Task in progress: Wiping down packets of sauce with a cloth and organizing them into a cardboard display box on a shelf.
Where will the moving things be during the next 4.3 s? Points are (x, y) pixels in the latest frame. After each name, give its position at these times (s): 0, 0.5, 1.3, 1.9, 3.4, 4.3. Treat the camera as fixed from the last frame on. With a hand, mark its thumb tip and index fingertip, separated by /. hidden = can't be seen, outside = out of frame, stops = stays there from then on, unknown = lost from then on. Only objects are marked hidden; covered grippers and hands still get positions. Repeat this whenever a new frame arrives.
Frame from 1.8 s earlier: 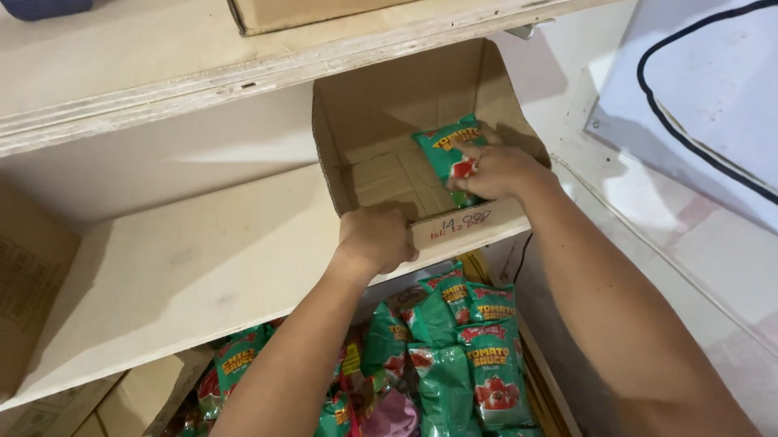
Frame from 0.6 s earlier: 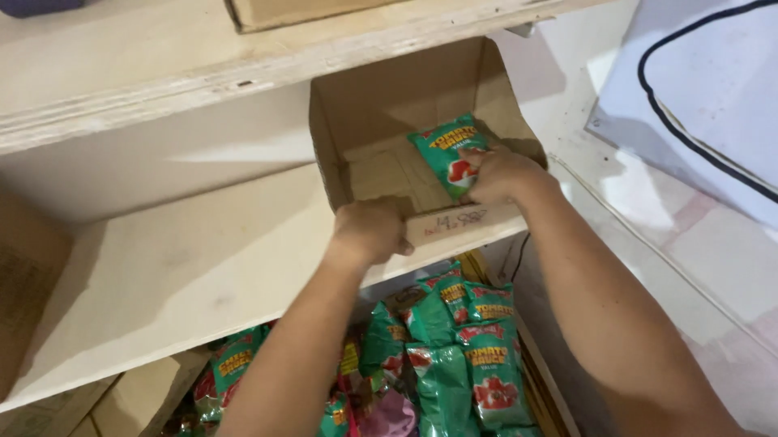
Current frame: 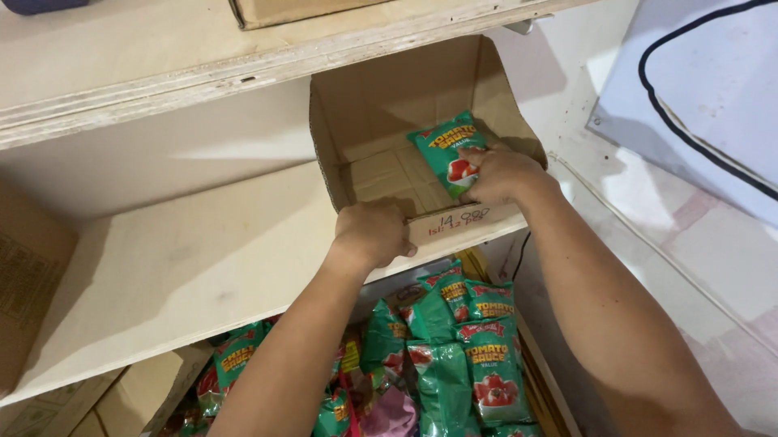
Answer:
pink cloth: (390, 413) (390, 413) (383, 401) (386, 394) hidden hidden
green tomato sauce packet: (452, 152) (454, 154) (469, 138) stops
green tomato sauce packet: (385, 339) (385, 339) (385, 339) (385, 339) (383, 408) (374, 416)
left hand: (414, 253)/(396, 237) (419, 251)/(421, 201) outside/(378, 421) (371, 399)/(375, 393) (366, 396)/(371, 395) (352, 395)/(371, 386)
right hand: (461, 208)/(462, 149) (452, 176)/(465, 143) (393, 428)/(388, 403) (400, 384)/(395, 375) (390, 391)/(386, 361) (399, 356)/(391, 360)

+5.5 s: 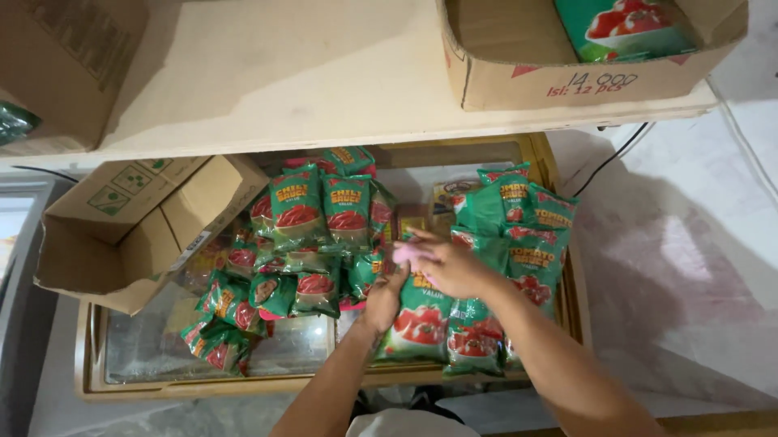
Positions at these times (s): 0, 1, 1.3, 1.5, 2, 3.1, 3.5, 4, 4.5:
pink cloth: (410, 254) (456, 219) (434, 247) (454, 227) (396, 294) (451, 246) (399, 266) (453, 262) (426, 268)
green tomato sauce packet: (416, 310) (401, 302) (407, 301) (402, 293) (407, 259) (392, 254) (392, 246) (374, 239) (376, 243)
left hand: (403, 265)/(405, 282) (382, 260)/(394, 269) (385, 262)/(399, 276) (373, 250)/(401, 254) (378, 253)/(411, 252) (355, 228)/(387, 228) (362, 231)/(401, 230) (335, 232)/(364, 214) (333, 243)/(362, 226)
right hand: (413, 261)/(400, 242) (457, 241)/(446, 231) (434, 263)/(424, 248) (453, 241)/(440, 236) (393, 308)/(383, 284) (445, 262)/(438, 243) (398, 295)/(389, 270) (440, 282)/(439, 259) (419, 289)/(419, 265)

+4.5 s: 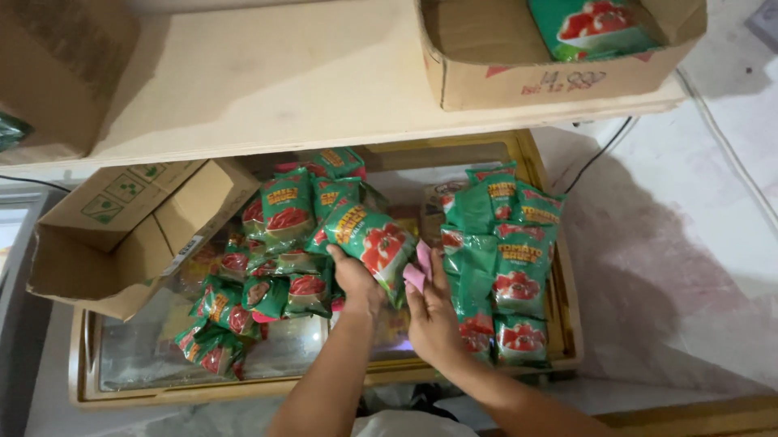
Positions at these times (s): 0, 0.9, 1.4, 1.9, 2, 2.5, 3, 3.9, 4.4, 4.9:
pink cloth: (418, 267) (440, 249) (433, 255) (446, 262) (453, 259) (404, 270) (395, 253) (405, 252) (380, 296) (402, 272)
green tomato sauce packet: (371, 245) (378, 243) (382, 237) (388, 246) (393, 249) (421, 250) (404, 278) (400, 299) (412, 256) (391, 250)
left hand: (328, 246)/(357, 229) (334, 247)/(361, 227) (341, 244)/(369, 224) (342, 236)/(368, 229) (349, 233)/(381, 222) (396, 232)/(430, 241) (378, 233)/(428, 241) (378, 238)/(421, 233) (379, 243)/(418, 242) (365, 246)/(411, 222)
right hand: (412, 287)/(412, 264) (428, 262)/(427, 238) (426, 265)/(429, 245) (436, 252)/(432, 256) (435, 257)/(434, 255) (402, 285)/(399, 262) (400, 270)/(390, 247) (416, 261)/(403, 260) (386, 308)/(377, 278) (400, 298)/(400, 259)

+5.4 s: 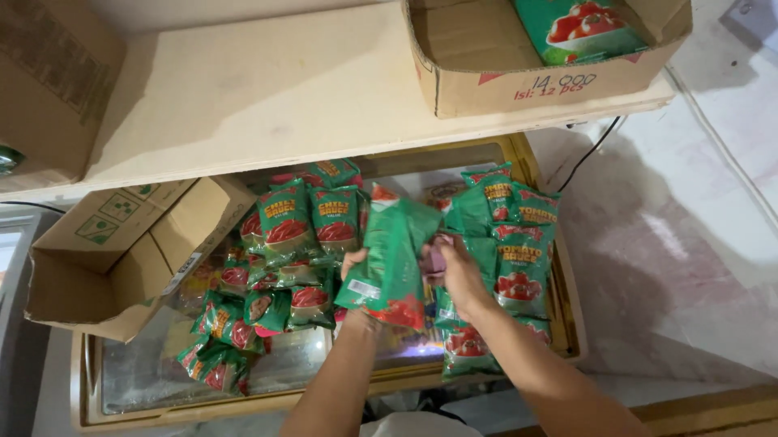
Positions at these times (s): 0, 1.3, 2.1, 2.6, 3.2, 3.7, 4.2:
pink cloth: (434, 259) (371, 312) (404, 271) (444, 199) (455, 58) (455, 63) (445, 80)
green tomato sauce packet: (393, 261) (418, 281) (451, 255) (515, 181) (522, 25) (508, 39) (489, 65)
left hand: (363, 250)/(407, 236) (384, 232)/(383, 252) (436, 186)/(438, 185) (467, 82)/(472, 119) outside outside (466, 15)/(457, 22)
right hand: (443, 245)/(433, 243) (445, 257)/(420, 266) (492, 279)/(468, 259) (585, 208)/(530, 184) (588, 39)/(552, 40) (549, 54)/(561, 34) (539, 85)/(538, 74)

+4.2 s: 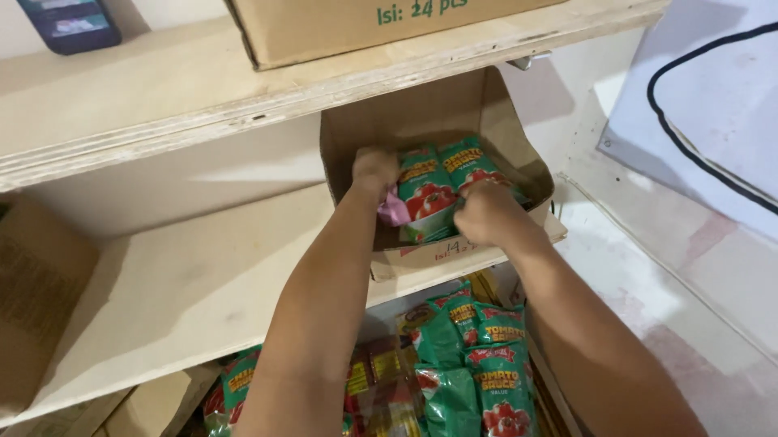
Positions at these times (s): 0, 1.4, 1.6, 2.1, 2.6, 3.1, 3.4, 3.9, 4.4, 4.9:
pink cloth: (391, 209) hidden hidden (383, 236) (402, 306) (419, 374) (429, 413) (428, 416) (426, 418) (424, 422)
green tomato sauce packet: (449, 404) (449, 404) (449, 404) (449, 404) (449, 404) (449, 404) (449, 404) (441, 397) (413, 402) outside
left hand: (397, 158)/(391, 162) (424, 190)/(396, 186) (423, 189)/(396, 191) (428, 191)/(407, 167) (439, 240)/(429, 265) (389, 355)/(400, 370) (411, 391)/(410, 389) (448, 436)/(430, 408) (411, 406)/(422, 406) (380, 398)/(409, 402)
right hand: (466, 213)/(464, 201) (466, 195)/(451, 181) (462, 194)/(458, 181) (436, 228)/(444, 205) (430, 289)/(431, 239) (409, 382)/(402, 349) (434, 393)/(423, 373) (445, 401)/(473, 377) (411, 423)/(412, 397) (415, 367)/(416, 354)

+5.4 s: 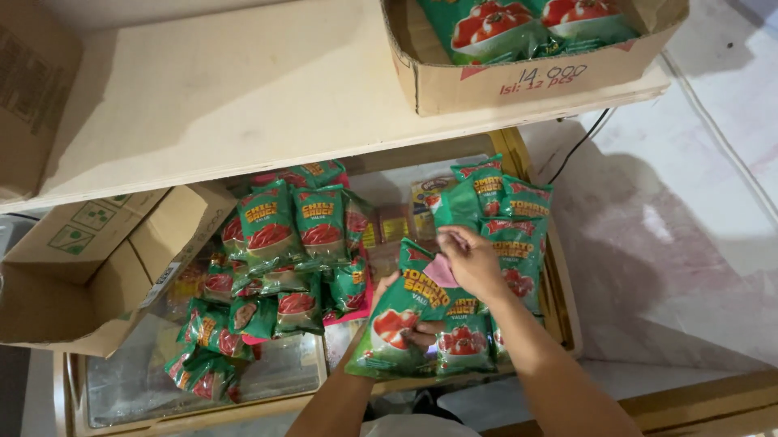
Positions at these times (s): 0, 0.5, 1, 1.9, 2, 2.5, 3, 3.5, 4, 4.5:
pink cloth: (442, 268) (448, 276) (463, 228) (413, 263) (413, 263) (435, 252) (463, 241) (446, 251) (428, 262) (408, 275)
green tomato sauce packet: (402, 313) (406, 323) (425, 302) (411, 306) (409, 304) (401, 291) (401, 302) (388, 280) (384, 261) (368, 256)
left hand: (397, 272)/(433, 296) (401, 267)/(435, 285) (406, 299)/(415, 304) (403, 308)/(411, 312) (397, 302)/(407, 305) (386, 296)/(392, 298) (386, 307)/(389, 312) (360, 259)/(390, 253) (358, 255)/(403, 255) (338, 253)/(369, 240)
right hand: (442, 238)/(438, 231) (430, 249)/(430, 262) (459, 199)/(458, 216) (400, 266)/(409, 237) (402, 268)/(411, 242) (424, 257)/(427, 239) (450, 242)/(450, 236) (388, 336)/(383, 339) (380, 315)/(383, 302) (410, 286)/(408, 279)

